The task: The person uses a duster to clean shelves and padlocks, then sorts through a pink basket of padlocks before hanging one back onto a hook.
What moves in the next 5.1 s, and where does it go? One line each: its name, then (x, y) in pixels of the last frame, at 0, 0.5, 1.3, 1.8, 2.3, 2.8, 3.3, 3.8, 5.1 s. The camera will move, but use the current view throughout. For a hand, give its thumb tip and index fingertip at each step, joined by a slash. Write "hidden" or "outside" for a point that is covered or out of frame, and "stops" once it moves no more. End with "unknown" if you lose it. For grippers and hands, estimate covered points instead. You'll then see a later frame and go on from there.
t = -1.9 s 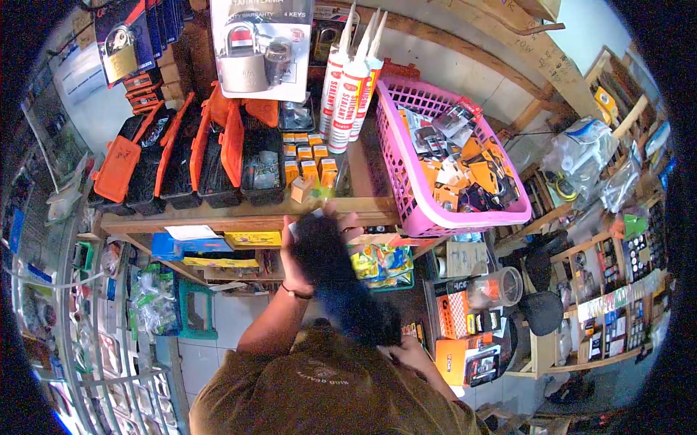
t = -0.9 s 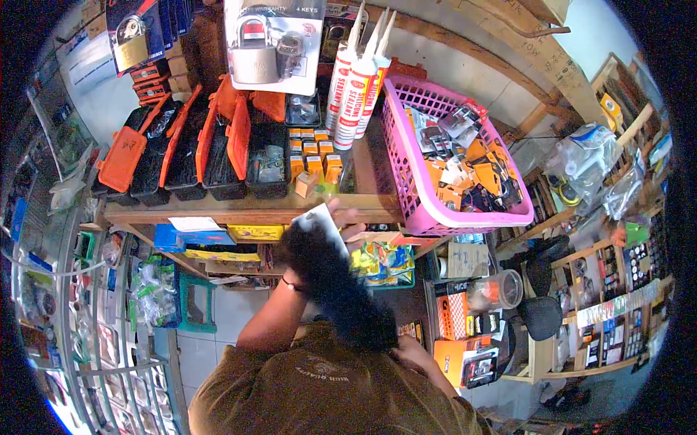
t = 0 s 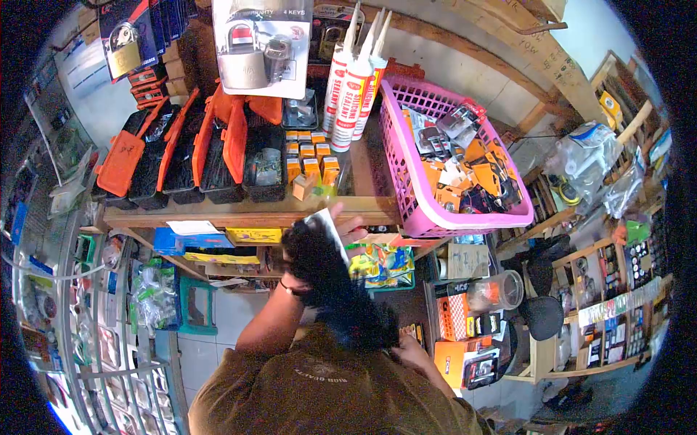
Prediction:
black and blue feather duster with pink handle: (342, 296) (339, 296) (341, 293) (356, 282) (371, 273) (363, 283) (344, 296) (351, 296) (363, 282)
brass padlock in dark blue blister card: (326, 236) (324, 232) (329, 234) (318, 240) (329, 250) (337, 243) (345, 237) (348, 238) hidden
left hand: (309, 218)/(347, 204) (309, 219)/(343, 206) (313, 215)/(350, 205) (313, 216)/(338, 202) (313, 220)/(347, 204) (333, 211)/(359, 195) (313, 208)/(354, 191) (346, 215)/(350, 199) (337, 225)/(365, 203)
right hand: (388, 349)/(391, 346) (383, 349)/(383, 341) (386, 342)/(392, 344) (388, 346)/(391, 341) (392, 343)/(395, 341) (396, 339)/(402, 338) (394, 342)/(390, 333) (396, 341)/(396, 336) (396, 342)/(403, 339)

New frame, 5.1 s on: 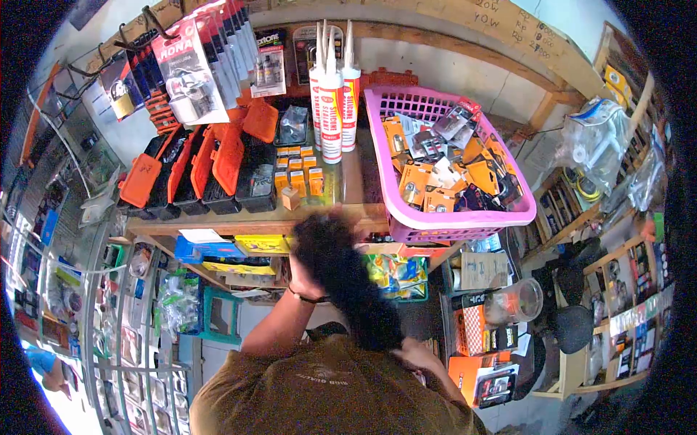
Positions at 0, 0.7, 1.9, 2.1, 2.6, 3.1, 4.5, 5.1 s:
black and blue feather duster with pink handle: (351, 288) (358, 268) (355, 173) stops
brass padlock in dark blue blister card: hidden (308, 251) (250, 266) (250, 273) (234, 265) (54, 132) (67, 109) hidden
left hand: (306, 228)/(336, 208) (294, 222)/(323, 204) (235, 254)/(250, 240) (239, 268)/(244, 254) (228, 264)/(225, 258) (49, 107)/(60, 88) (94, 261)/(106, 239) (461, 187)/(467, 181)
right hand: (389, 352)/(399, 350) (382, 343)/(390, 341) (346, 215)/(338, 217) (350, 219)/(346, 223) (350, 258)/(364, 254) (90, 169)/(44, 133) (254, 325)/(237, 297) (513, 216)/(517, 208)

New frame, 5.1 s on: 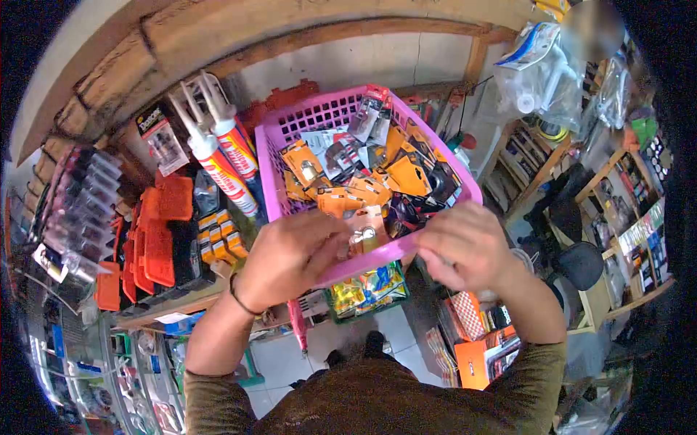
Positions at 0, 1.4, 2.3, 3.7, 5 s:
black and blue feather duster with pink handle: (272, 217) (272, 217) (272, 217) (272, 217) (298, 348)
brass padlock in dark blue blister card: hidden hidden hidden (334, 235) (232, 361)
left hand: (339, 242)/(347, 230) (341, 197)/(331, 204) (323, 236)/(335, 211) (324, 212)/(320, 212) (207, 347)/(224, 333)
right hand: (426, 248)/(426, 240) (415, 210)/(418, 204) (417, 211)/(418, 202) (402, 181)/(407, 177) (351, 386)/(363, 387)

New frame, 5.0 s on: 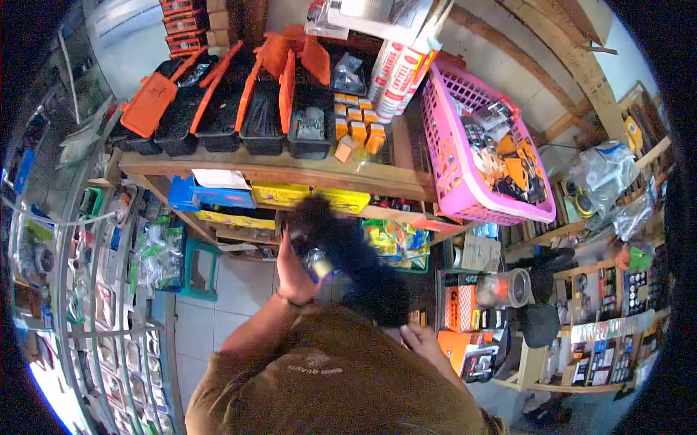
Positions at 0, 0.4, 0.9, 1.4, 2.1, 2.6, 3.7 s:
black and blue feather duster with pink handle: (357, 270) (352, 253) (339, 245) (324, 259) (313, 278) (314, 261) (309, 269)
brass padlock in dark blue blister card: (313, 256) (308, 235) (285, 229) (280, 221) (272, 208) hidden (264, 213)
left hand: (286, 227)/(318, 218) (278, 199)/(320, 183) (241, 202)/(291, 180) (234, 202)/(292, 174) (216, 195)/(278, 164) (217, 193)/(278, 164) (207, 205)/(266, 178)
right hand: (403, 324)/(405, 330) (394, 322)/(396, 329) (393, 313)/(397, 319) (391, 314)/(400, 318) (387, 316)/(398, 316) (387, 319)/(398, 322) (385, 319)/(396, 325)

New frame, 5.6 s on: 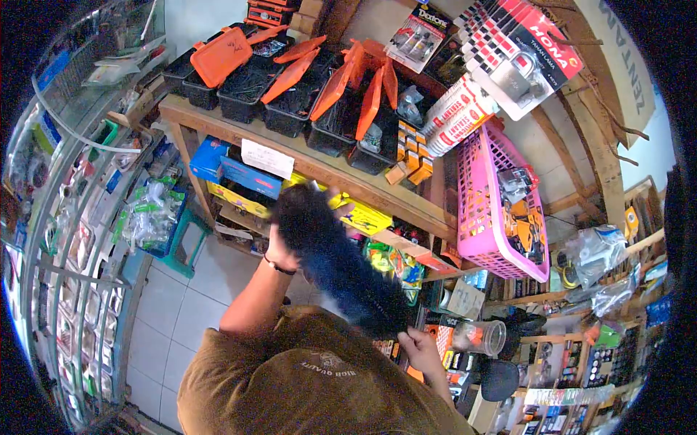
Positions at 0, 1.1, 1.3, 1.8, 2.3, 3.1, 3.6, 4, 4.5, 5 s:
black and blue feather duster with pink handle: (340, 269) (334, 244) (354, 236) (363, 237) (367, 240) (370, 243) (370, 247) (368, 251) (381, 252) (424, 251)
brass padlock in dark blue blister card: hidden (284, 216) (295, 215) (311, 215) (321, 213) (335, 212) (337, 215) (338, 218) (355, 221) (349, 232)
left hand: (288, 197)/(321, 183) (248, 175)/(313, 162) (249, 181)/(311, 167) (274, 178)/(331, 167) (287, 174)/(343, 168) (302, 173)/(362, 172) (304, 172)/(361, 168) (312, 178)/(361, 173) (326, 184)/(383, 185) (323, 195)/(363, 198)
right hand: (398, 336)/(403, 345) (381, 324)/(390, 328) (388, 319)/(396, 326) (387, 325)/(395, 334) (395, 323)/(399, 333) (392, 328)/(396, 336) (395, 331)/(396, 340) (402, 327)/(401, 336) (398, 339)/(395, 341) (419, 334)/(408, 345)

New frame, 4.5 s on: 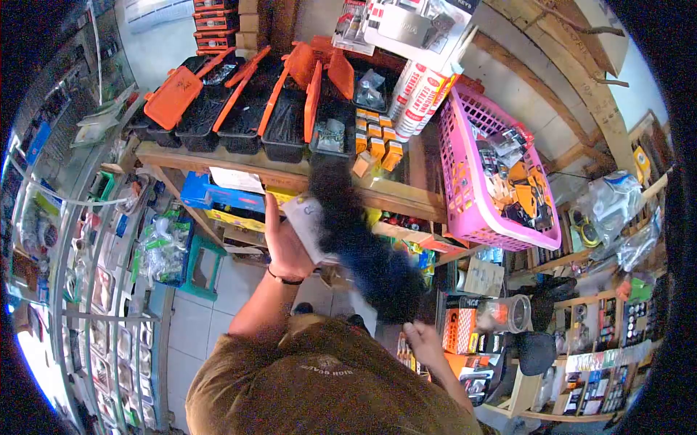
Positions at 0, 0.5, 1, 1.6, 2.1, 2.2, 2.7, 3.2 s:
black and blue feather duster with pink handle: (365, 248) (404, 241) (429, 167) (431, 183) stops
brass padlock in dark blue blister card: (308, 226) (311, 237) (331, 265) (307, 136) hidden outside outside hidden
left hand: (273, 196)/(332, 183) (277, 206)/(321, 200) (321, 246)/(334, 226) (297, 82)/(283, 61) unknown
right hand: (398, 334)/(398, 336) (415, 328)/(406, 341) (428, 208)/(423, 212) (407, 297)/(416, 230) unknown

